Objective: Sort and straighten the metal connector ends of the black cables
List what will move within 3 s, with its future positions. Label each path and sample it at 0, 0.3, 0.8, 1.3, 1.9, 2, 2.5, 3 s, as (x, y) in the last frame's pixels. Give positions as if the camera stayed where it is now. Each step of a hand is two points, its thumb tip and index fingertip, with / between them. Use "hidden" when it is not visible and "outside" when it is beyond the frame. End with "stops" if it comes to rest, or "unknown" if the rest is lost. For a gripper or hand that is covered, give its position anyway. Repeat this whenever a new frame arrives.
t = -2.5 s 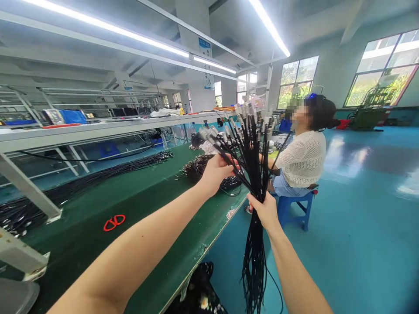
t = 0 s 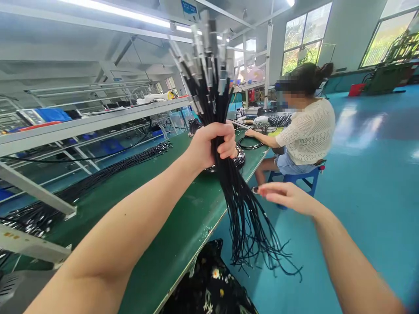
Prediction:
bundle of black cables with metal connectors: (228, 174) (220, 182) (214, 187) (235, 168) (243, 158) (243, 158) (237, 151) (227, 149)
left hand: (234, 127)/(226, 138) (229, 134)/(214, 147) (218, 133)/(203, 146) (227, 85)/(218, 102) (245, 84)/(239, 95) (244, 85)/(240, 94) (233, 96)/(228, 107) (228, 97)/(221, 106)
right hand: (262, 201)/(253, 194) (251, 182)/(250, 183) (267, 163)/(259, 158) (243, 195)/(245, 175) (251, 178)/(252, 167) (244, 176)/(246, 169) (252, 178)/(252, 175) (249, 165)/(249, 165)

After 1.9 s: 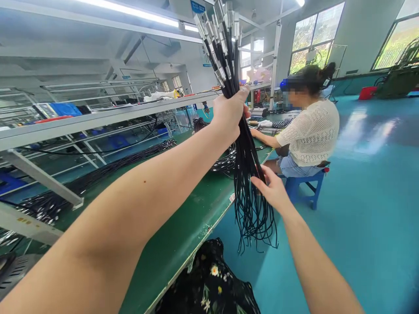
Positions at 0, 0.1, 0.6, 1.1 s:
bundle of black cables with metal connectors: (245, 157) (246, 157) (240, 150) (230, 147)
left hand: (250, 83)/(244, 94) (249, 85)/(245, 94) (238, 96)/(233, 106) (233, 96)/(226, 105)
right hand: (253, 177)/(255, 167) (246, 176)/(249, 168) (254, 178)/(254, 175) (252, 165)/(251, 164)

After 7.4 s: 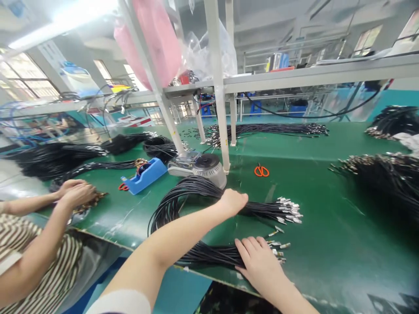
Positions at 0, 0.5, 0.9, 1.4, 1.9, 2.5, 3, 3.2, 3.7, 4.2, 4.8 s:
single black cable with metal connector: (265, 237) (265, 237) (265, 237) (258, 222) (258, 218) (257, 218) (246, 210) (248, 212) (251, 214) (254, 217) (246, 204)
few black cables with metal connectors: hidden hidden hidden hidden hidden hidden hidden hidden (249, 228) (250, 230) (245, 218)
left hand: (240, 204)/(241, 202) (249, 207)/(244, 195) (256, 236)/(254, 235) (266, 218)/(266, 227) (265, 219)/(262, 227) (266, 219)/(263, 226) (257, 225)/(258, 222) (253, 229)/(255, 230) (255, 226)/(253, 233) (258, 228)/(255, 236) (252, 213)/(249, 220)
right hand: (238, 267)/(236, 241) (236, 261)/(236, 238) (283, 234)/(278, 228) (273, 215)/(275, 221) (272, 215)/(276, 225) (268, 217)/(272, 227) (260, 236)/(261, 238) (259, 236)/(263, 242) (258, 223)/(262, 235) (257, 227)/(262, 241) (264, 226)/(261, 231)

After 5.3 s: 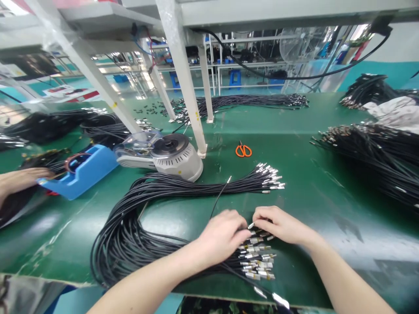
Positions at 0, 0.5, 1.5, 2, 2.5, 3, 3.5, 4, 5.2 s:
few black cables with metal connectors: (239, 232) (236, 228) (228, 208) (222, 204) (225, 206) (210, 188) (242, 225) (243, 227) (242, 228)
left hand: (247, 228)/(245, 227) (249, 221)/(243, 233) (238, 205)/(237, 216) (234, 196)/(231, 209) (236, 200)/(229, 213) (223, 189)/(222, 182) (251, 221)/(245, 232) (251, 223)/(242, 233) (251, 223)/(245, 237)
right hand: (255, 221)/(259, 229) (252, 217)/(255, 226) (260, 219)/(256, 221) (262, 227)/(262, 233) (263, 227)/(261, 233) (263, 223)/(261, 230) (256, 213)/(254, 218) (259, 219)/(265, 231) (254, 222)/(264, 235)

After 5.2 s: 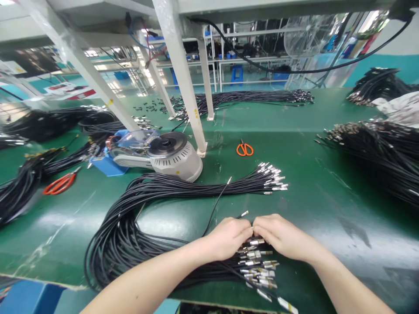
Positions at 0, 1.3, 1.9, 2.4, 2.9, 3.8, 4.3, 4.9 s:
few black cables with metal connectors: (242, 233) (248, 213) (241, 215) (246, 222) (248, 225) (248, 224) (242, 219) (241, 217)
left hand: (252, 228)/(245, 242) (258, 216)/(252, 219) (249, 218)/(242, 218) (256, 228)/(255, 226) (256, 227)/(251, 232) (258, 222)/(256, 230) (251, 233)/(250, 227) (243, 230)/(235, 230)
right hand: (255, 227)/(265, 240) (248, 210)/(255, 225) (263, 207)/(267, 222) (261, 216)/(264, 229) (262, 221)/(265, 232) (261, 219)/(265, 232) (255, 222)/(256, 234) (257, 219)/(260, 232)

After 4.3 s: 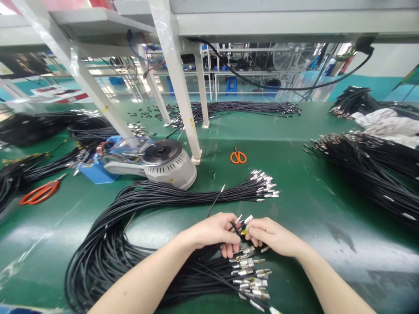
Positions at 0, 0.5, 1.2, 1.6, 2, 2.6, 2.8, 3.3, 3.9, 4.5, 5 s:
few black cables with metal connectors: (236, 227) (234, 225) (236, 228) (238, 226) (238, 227) (213, 195) (215, 197) (224, 218) stops
left hand: (244, 241)/(243, 234) (236, 238)/(228, 238) (243, 242)/(241, 237) (242, 231)/(237, 236) (242, 229)/(237, 235) (223, 194)/(219, 201) (221, 196)/(220, 193) (234, 258)/(230, 260) (233, 236)/(232, 249) (229, 226)/(228, 236) (216, 208)/(215, 197)
right hand: (248, 229)/(249, 242) (249, 226)/(252, 239) (248, 230)/(251, 243) (249, 227)/(250, 239) (247, 228)/(249, 240) (245, 233)/(243, 238) (248, 247)/(245, 253) (244, 249)/(246, 257) (239, 234)/(242, 244) (245, 230)/(246, 235) (259, 249)/(255, 252)

